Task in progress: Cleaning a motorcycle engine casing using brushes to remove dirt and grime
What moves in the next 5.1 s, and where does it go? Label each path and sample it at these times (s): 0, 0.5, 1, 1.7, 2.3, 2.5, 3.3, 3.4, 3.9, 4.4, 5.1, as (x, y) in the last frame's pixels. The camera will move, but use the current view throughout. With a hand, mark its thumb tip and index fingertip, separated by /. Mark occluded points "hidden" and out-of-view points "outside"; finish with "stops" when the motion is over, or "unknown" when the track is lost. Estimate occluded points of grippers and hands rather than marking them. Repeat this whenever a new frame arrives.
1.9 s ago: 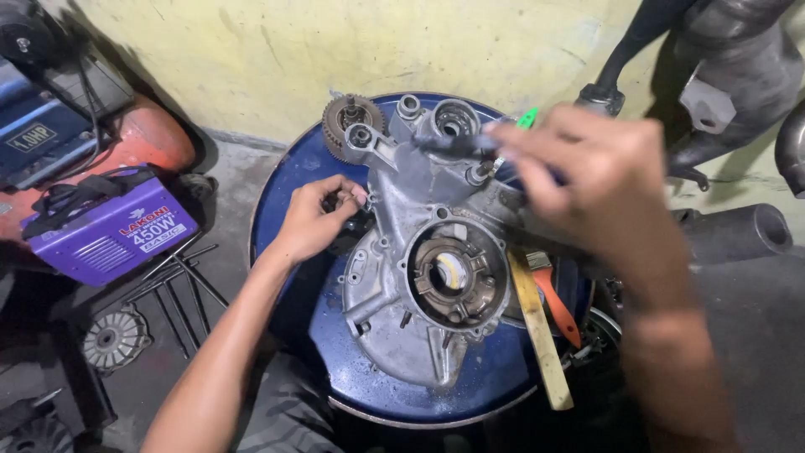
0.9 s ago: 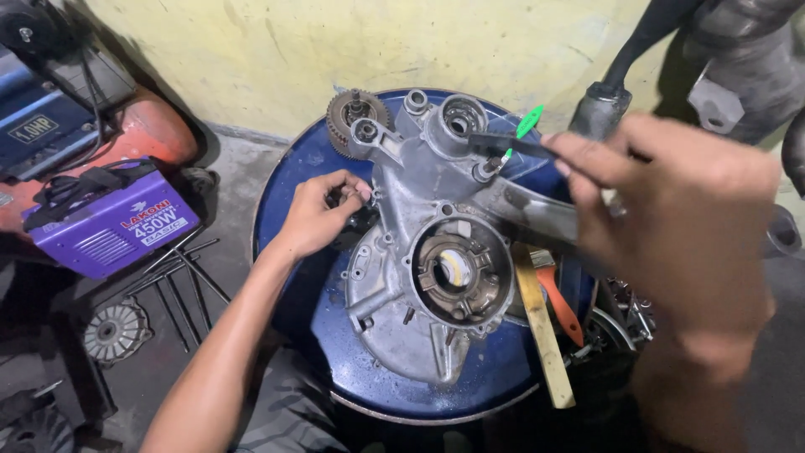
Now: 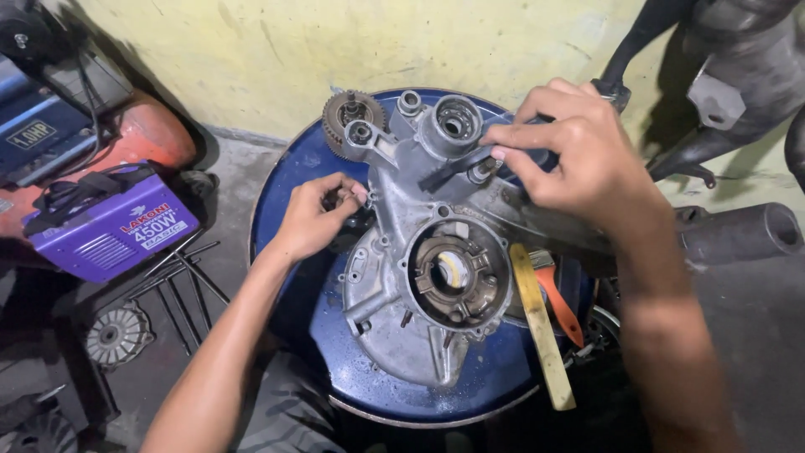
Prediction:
small black wire brush: (484, 152) (514, 136) (513, 130) (523, 115) (524, 120) (503, 134) (500, 154) (501, 154) (499, 160) (500, 146) (510, 140)
left hand: (355, 199)/(363, 201) (360, 197)/(364, 201) (352, 196)/(361, 199) (353, 198)/(363, 199) (347, 197)/(354, 191) (346, 195)/(351, 191) (344, 183)/(343, 197) (378, 212)/(375, 211) (424, 247)/(426, 224) (424, 247)/(426, 223) (422, 236)/(414, 223)
right hand: (494, 151)/(483, 136) (521, 133)/(512, 124) (524, 128)/(515, 115) (521, 124)/(513, 109) (537, 134)/(523, 127) (525, 152)/(506, 144) (515, 161)/(497, 150) (518, 157)/(502, 145) (513, 170)/(500, 160) (514, 160)/(499, 145) (527, 153)/(513, 140)

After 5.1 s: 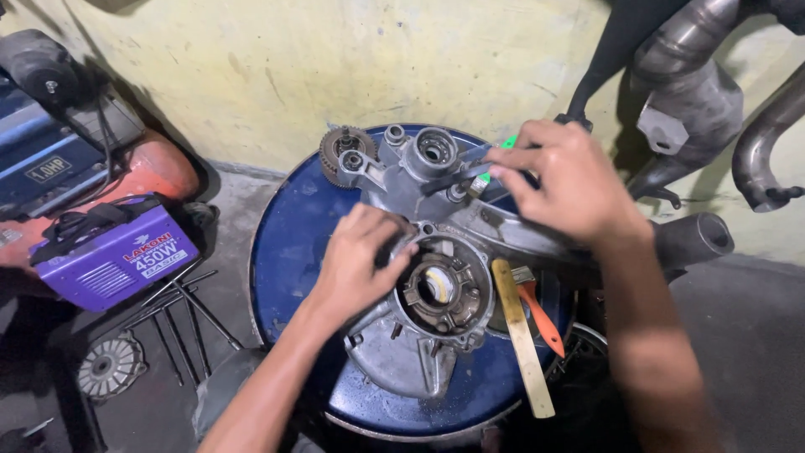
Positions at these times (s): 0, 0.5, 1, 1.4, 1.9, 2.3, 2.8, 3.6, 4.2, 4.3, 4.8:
small black wire brush: (484, 166) (502, 157) (497, 156) (495, 156) (476, 170) (491, 166) (482, 171) (471, 175) (488, 163) (474, 170) (485, 111)
left hand: (411, 253)/(403, 241) (415, 201)/(389, 173) (435, 212)/(390, 180) (436, 213)/(389, 182) (392, 184)/(391, 180) (394, 227)/(379, 199) (395, 242)/(368, 212) (392, 238)/(379, 230) (410, 222)/(399, 177) (412, 207)/(402, 178) (409, 146)/(395, 127)
right hand: (499, 177)/(487, 166) (511, 157)/(501, 145) (506, 158)/(497, 145) (504, 159)/(497, 148) (485, 172)/(478, 163) (502, 171)/(494, 159) (494, 183)/(487, 173) (478, 180)/(469, 167) (502, 166)/(495, 152) (484, 176)/(477, 158) (508, 116)/(490, 102)

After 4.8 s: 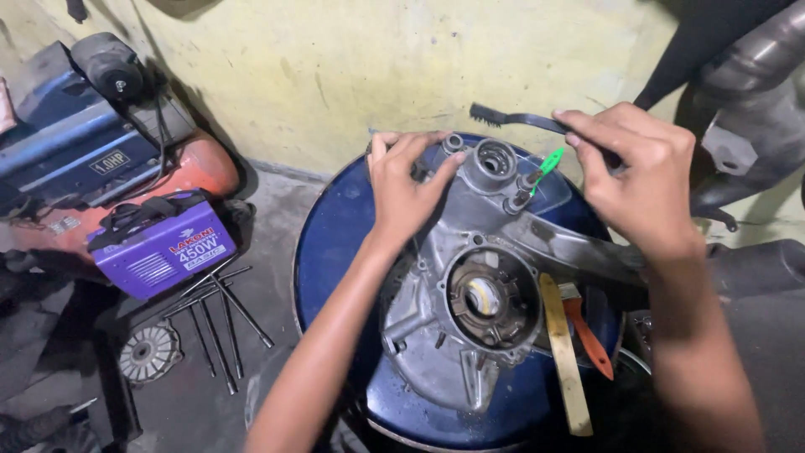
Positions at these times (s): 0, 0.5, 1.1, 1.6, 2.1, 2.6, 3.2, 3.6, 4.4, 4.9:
small black wire brush: (548, 125) (550, 127) (561, 134) (539, 150) (457, 177) (447, 202) (445, 217) (446, 203) (455, 194) (464, 176)
left hand: (464, 157)/(450, 137) (461, 149)/(447, 140) (452, 151)/(447, 142) (462, 150)/(446, 143) (442, 149)/(446, 140) (442, 146)/(447, 146) (444, 150)/(447, 144) (445, 148)/(447, 143) (447, 155)/(447, 142) (448, 157)/(446, 140)
right hand: (573, 130)/(556, 116) (568, 123)/(559, 117) (575, 130)/(599, 116) (544, 148)/(573, 156) (433, 224)/(442, 201) (424, 238)/(421, 225) (427, 253)/(425, 234) (421, 234)/(429, 221) (428, 229)/(432, 216) (433, 208)/(435, 199)

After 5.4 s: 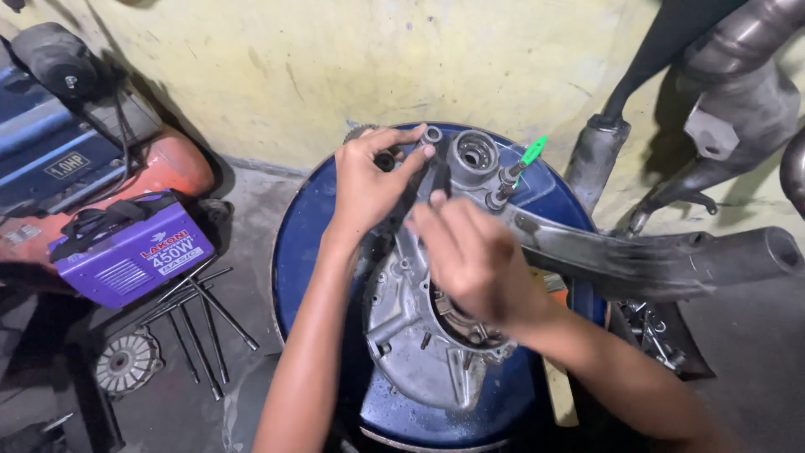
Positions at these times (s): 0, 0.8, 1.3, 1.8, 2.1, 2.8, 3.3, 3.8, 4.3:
small black wire brush: (440, 185) (435, 181) (433, 180) (441, 164) (440, 170) (437, 182) (434, 183) (414, 207) (421, 204)
left hand: (427, 150)/(423, 132) (427, 152)/(423, 130) (425, 161)/(422, 133) (427, 165)/(425, 133) (425, 165)/(423, 134) (422, 162)/(423, 135) (420, 162)/(422, 135) (419, 163)/(422, 133) (405, 167)/(420, 135)
right hand: (414, 212)/(406, 208) (409, 209)/(408, 204) (401, 213)/(399, 200) (417, 199)/(413, 183) (417, 209)/(408, 191) (416, 203)/(402, 211) (409, 202)/(401, 208) (392, 222)/(379, 237) (404, 212)/(384, 230)

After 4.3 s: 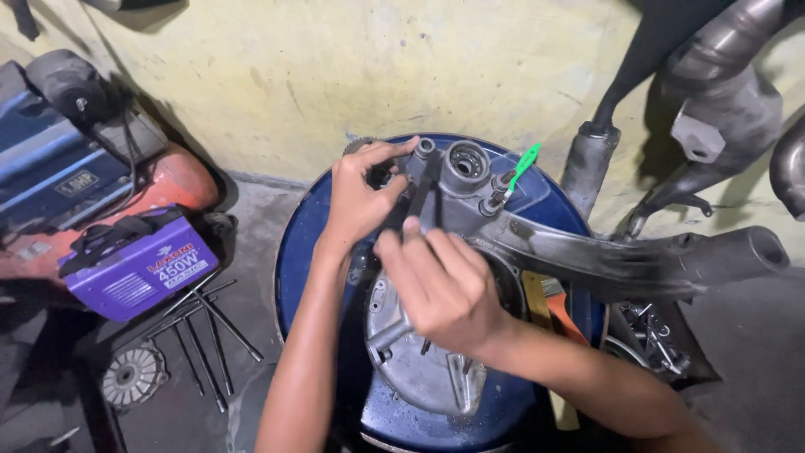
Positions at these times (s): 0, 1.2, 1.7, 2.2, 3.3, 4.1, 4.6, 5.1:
small black wire brush: (415, 211) (440, 160) (435, 174) (434, 177) (434, 179) (436, 178) (435, 175) (430, 190)
left hand: (403, 177)/(416, 146) (419, 174)/(418, 146) (421, 175)/(418, 145) (402, 169)/(420, 142) (380, 175)/(416, 153) stops
right hand: (399, 219)/(381, 236) (418, 194)/(411, 184) (411, 209)/(400, 199) (414, 215)/(403, 203) (415, 216)/(407, 211) (410, 222)/(407, 216) (412, 220)/(407, 207) (406, 234)/(401, 222)

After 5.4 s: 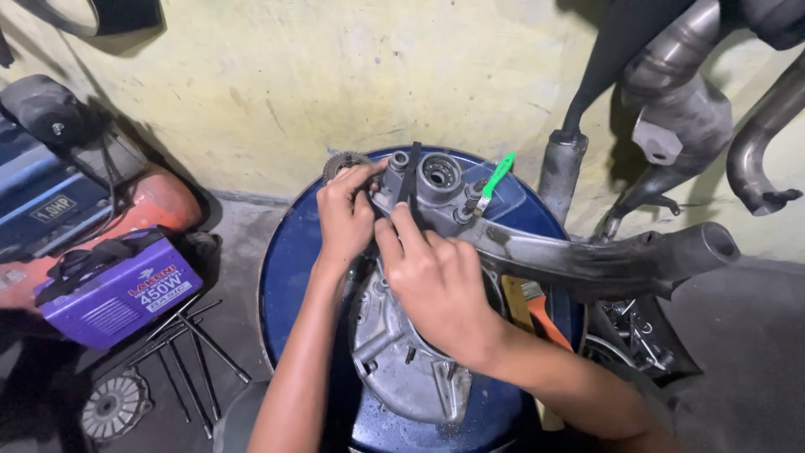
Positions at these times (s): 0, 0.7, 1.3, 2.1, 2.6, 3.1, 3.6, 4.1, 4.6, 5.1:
small black wire brush: (405, 196) (387, 219) (567, 191) (550, 323) (530, 327) (545, 303) (427, 185) (408, 185) (402, 195) (400, 190)
right hand: (387, 235)/(381, 222) (375, 253)/(366, 250) (571, 177)/(569, 179) (531, 339)/(525, 331) (516, 345)/(512, 337) (544, 322)/(526, 307) (435, 220)/(432, 198) (383, 223)/(390, 208) (367, 244)/(377, 228) (360, 230)/(371, 217)

